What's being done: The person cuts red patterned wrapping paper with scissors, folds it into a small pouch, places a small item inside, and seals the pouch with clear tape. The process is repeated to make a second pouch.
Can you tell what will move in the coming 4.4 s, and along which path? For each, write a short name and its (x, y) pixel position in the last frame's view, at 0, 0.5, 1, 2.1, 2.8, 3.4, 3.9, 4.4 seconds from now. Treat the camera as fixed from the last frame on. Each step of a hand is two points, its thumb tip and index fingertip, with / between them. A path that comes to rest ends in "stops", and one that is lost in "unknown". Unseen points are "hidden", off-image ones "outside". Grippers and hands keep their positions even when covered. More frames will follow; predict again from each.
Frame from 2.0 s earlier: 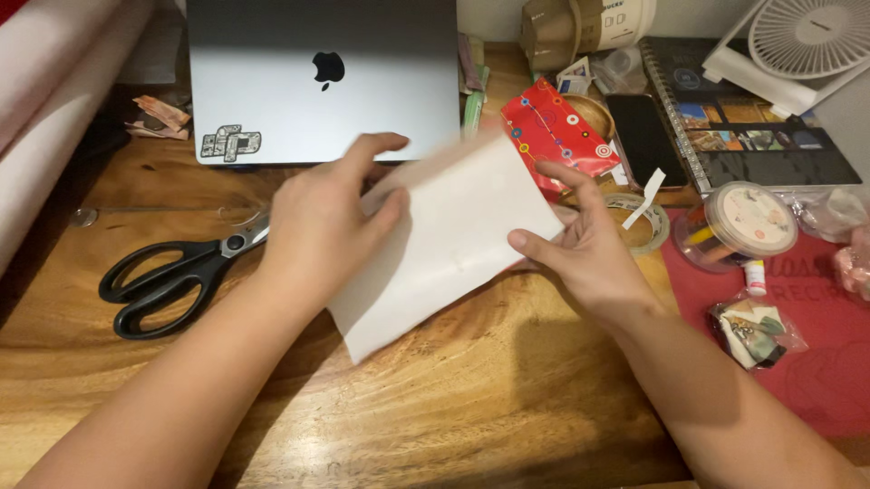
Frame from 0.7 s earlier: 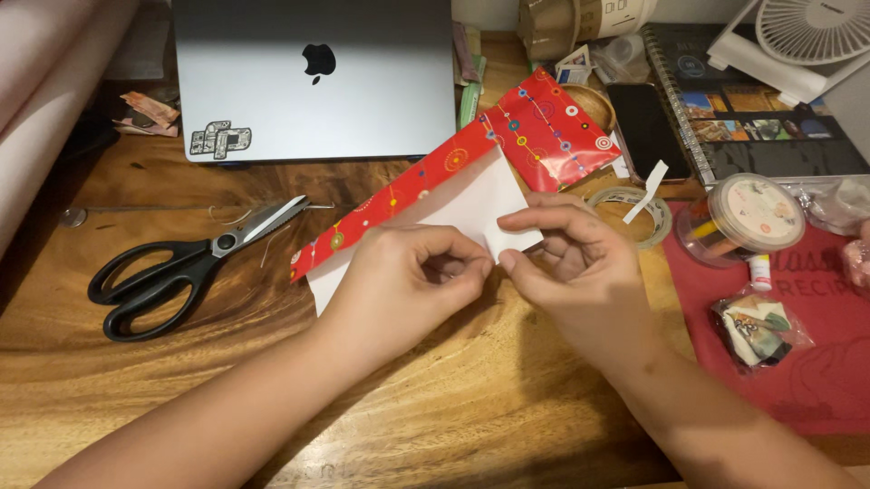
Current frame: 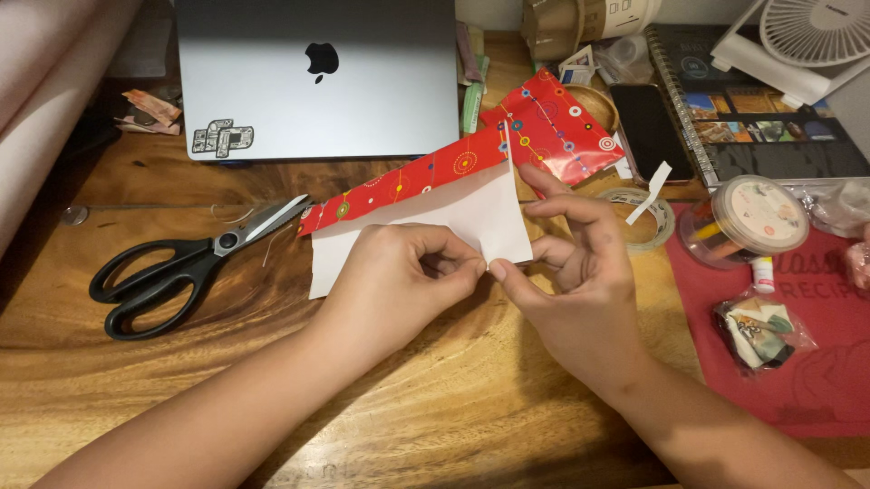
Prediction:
red patterned wrapping paper with white back: (421, 208) (424, 205) (443, 243) (447, 306) (477, 317) (468, 261) (460, 258) (460, 259)
left hand: (475, 272)/(475, 270) (475, 267)/(470, 267) (283, 152)/(282, 154) (409, 276)/(387, 232) (388, 357)/(422, 332) (402, 275)/(376, 283) (399, 246)/(381, 266) (396, 249)/(377, 267)
right hand: (496, 268)/(533, 204) (504, 264)/(546, 195) (551, 248)/(532, 187) (511, 336)/(494, 310) (558, 380)/(538, 349) (540, 301)/(546, 314) (525, 276)/(539, 303) (521, 279)/(539, 301)

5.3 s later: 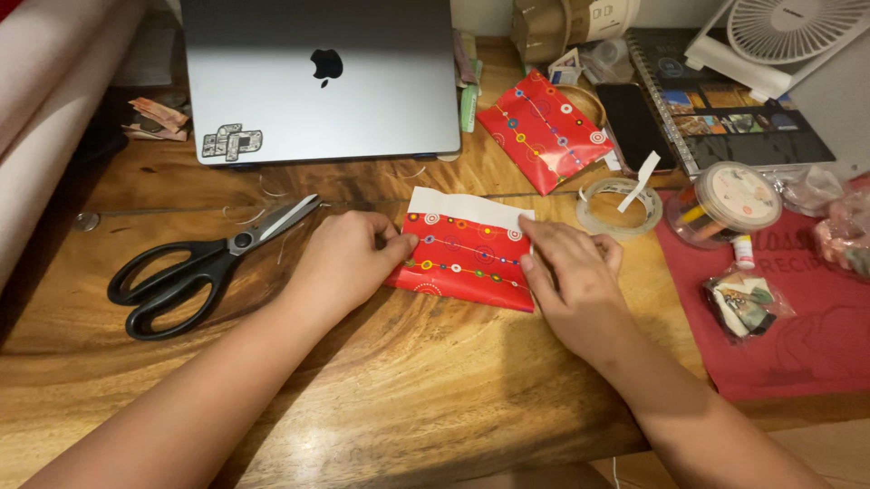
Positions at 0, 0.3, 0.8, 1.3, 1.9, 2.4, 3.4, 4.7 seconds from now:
red patterned wrapping paper with white back: (465, 253) (466, 256) (484, 259) stops
left hand: (411, 243)/(389, 254) (414, 246)/(384, 251) (477, 316)/(479, 227) (479, 326)/(488, 219) (482, 330)/(469, 188) (482, 329)/(470, 188) (479, 329)/(474, 192) (481, 329)/(498, 227)
right hand: (526, 261)/(524, 222) (523, 271)/(524, 232) (543, 267)/(540, 222) (546, 249)/(530, 215) (513, 244)/(512, 226) (510, 235)/(524, 241) (524, 246)/(527, 253) (547, 287)/(573, 247)

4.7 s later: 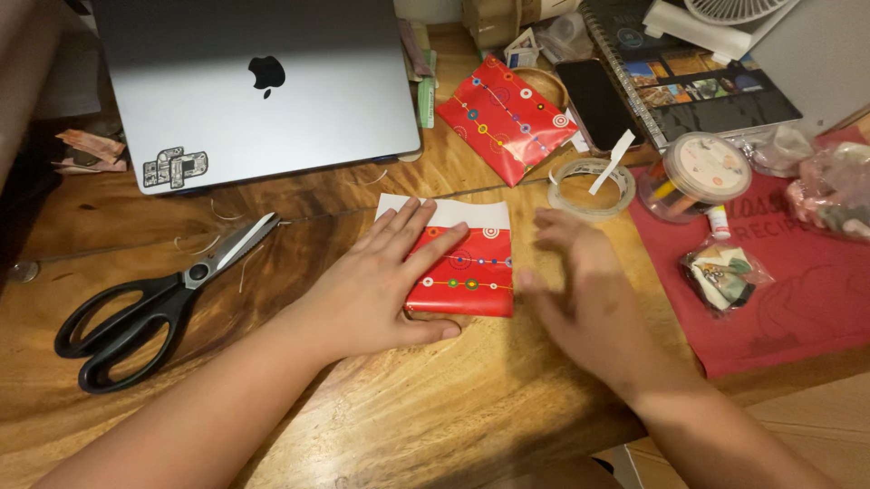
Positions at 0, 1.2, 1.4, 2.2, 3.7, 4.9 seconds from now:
red patterned wrapping paper with white back: (455, 261) (438, 260) (442, 247) (444, 260) (441, 254) (412, 204)
left hand: (456, 334)/(461, 226) (402, 265)/(411, 247) (402, 274)/(410, 249) (390, 273)/(400, 252) (378, 250)/(382, 220) (407, 265)/(420, 226)
right hand: (518, 282)/(539, 239) (459, 277)/(465, 246) (432, 346)/(425, 273) (497, 326)/(497, 268) (510, 279)/(511, 253) (484, 230)/(494, 214)

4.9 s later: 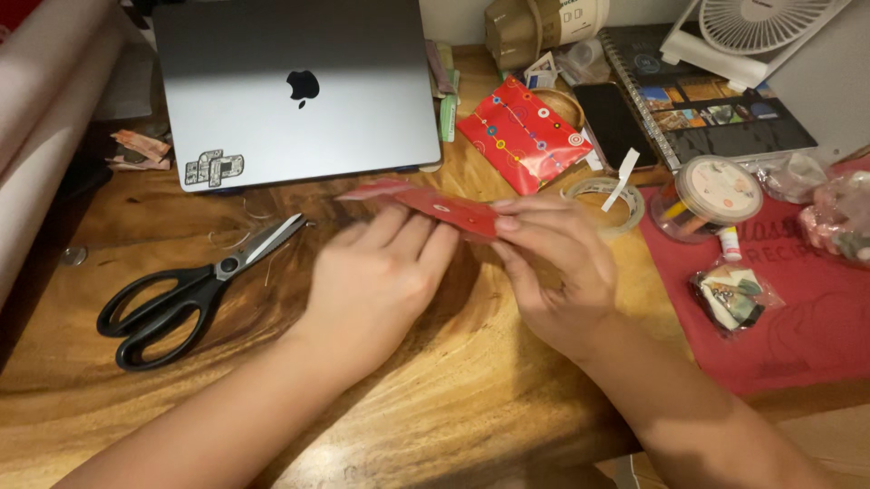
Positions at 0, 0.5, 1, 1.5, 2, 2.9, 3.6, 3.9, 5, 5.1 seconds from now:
red patterned wrapping paper with white back: (432, 206) (439, 229) (442, 242) (469, 257) (469, 272) (460, 233) (458, 235) (494, 238) (493, 282) (492, 286)
small trinket in clear plastic packet: (733, 296) (733, 296) (733, 296) (733, 296) (733, 296) (512, 256) (491, 265) (501, 266) hidden hidden
left hand: (425, 264)/(439, 228) (450, 285)/(457, 255) (450, 293)/(450, 280) (474, 300)/(457, 298) (440, 303)/(460, 270) (464, 316)/(480, 287) (458, 312)/(463, 298) (467, 310)/(471, 287) (492, 281)/(469, 275) (496, 281)/(469, 273)
right hand: (499, 234)/(510, 219) (481, 272)/(471, 257) (483, 273)/(494, 259) (498, 306)/(518, 243) (615, 285)/(632, 234) (525, 257)/(559, 184) (484, 215)/(480, 189) (504, 343)/(550, 188) (510, 296)/(488, 283) (515, 291)/(486, 287)

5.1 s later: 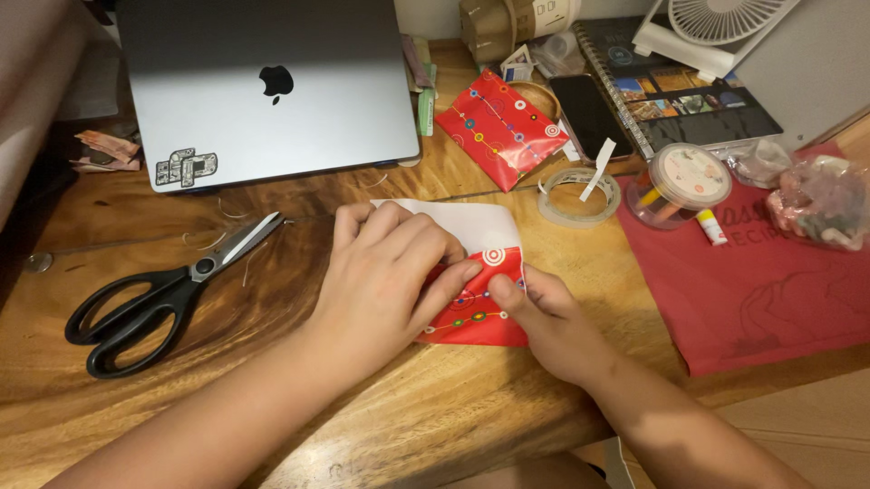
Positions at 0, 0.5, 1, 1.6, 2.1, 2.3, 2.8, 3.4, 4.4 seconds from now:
red patterned wrapping paper with white back: (473, 278) (470, 292) (475, 291) (479, 307) (464, 332) (443, 339) (427, 351) (433, 282) (460, 217)
left hand: (475, 273)/(448, 266) (470, 287)/(452, 277) (482, 319)/(471, 278) (480, 314)/(477, 296) (484, 322)/(466, 305) (477, 311)/(463, 262) (449, 298)/(451, 215) (403, 213)/(370, 108) (387, 198)/(384, 219)
right hand: (497, 283)/(468, 281) (498, 295)/(465, 292) (480, 327)/(458, 307) (483, 333)/(458, 317) (488, 327)/(466, 330) (484, 327)/(464, 335) (462, 308)/(483, 332) (504, 252)/(473, 259) (554, 207)/(520, 193)

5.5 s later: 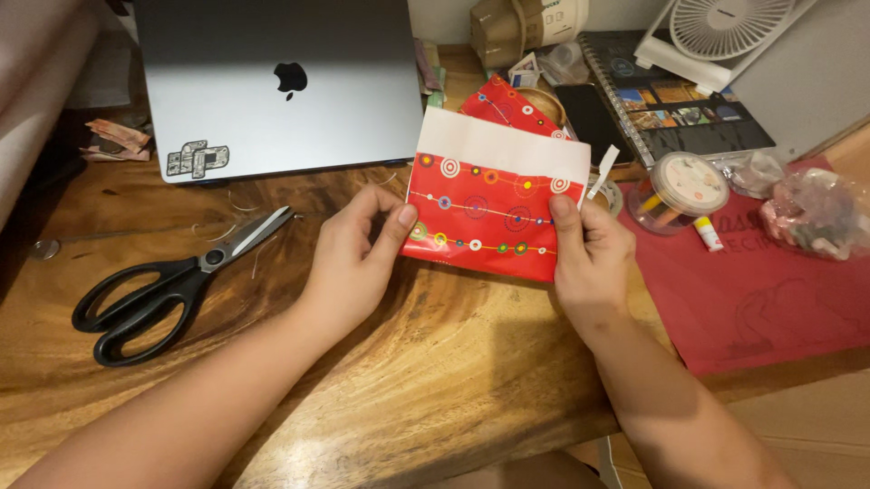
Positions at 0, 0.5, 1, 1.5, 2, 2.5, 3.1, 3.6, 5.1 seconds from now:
red patterned wrapping paper with white back: (495, 198) (488, 172) (473, 216) (455, 293) stops
black-handled scissors: (178, 281) (178, 281) (178, 281) (178, 281) (178, 281) (178, 281) (178, 281) (236, 246) (440, 226)
roll of clear tape: (606, 198) (606, 198) (606, 198) (571, 185) (543, 217) (577, 216) stops
white strip of tape: (604, 170) (604, 170) (604, 170) (604, 170) (604, 170) (607, 175) (579, 183) (499, 199) (566, 164)
left hand: (409, 212)/(400, 225) (394, 204)/(387, 212) (393, 237)/(392, 249) (376, 217)/(362, 218) (551, 161)/(544, 148) (618, 138)/(611, 134) (585, 149)/(571, 141) (201, 279)/(214, 244) (420, 256)/(439, 203)
right hand: (560, 201)/(549, 219) (557, 217)/(542, 219) (542, 226)/(540, 244) (555, 221)/(561, 205) (528, 258)/(521, 242) (575, 231)/(579, 216) (604, 160)/(603, 160) (532, 188)/(522, 180) (595, 171)/(599, 158)

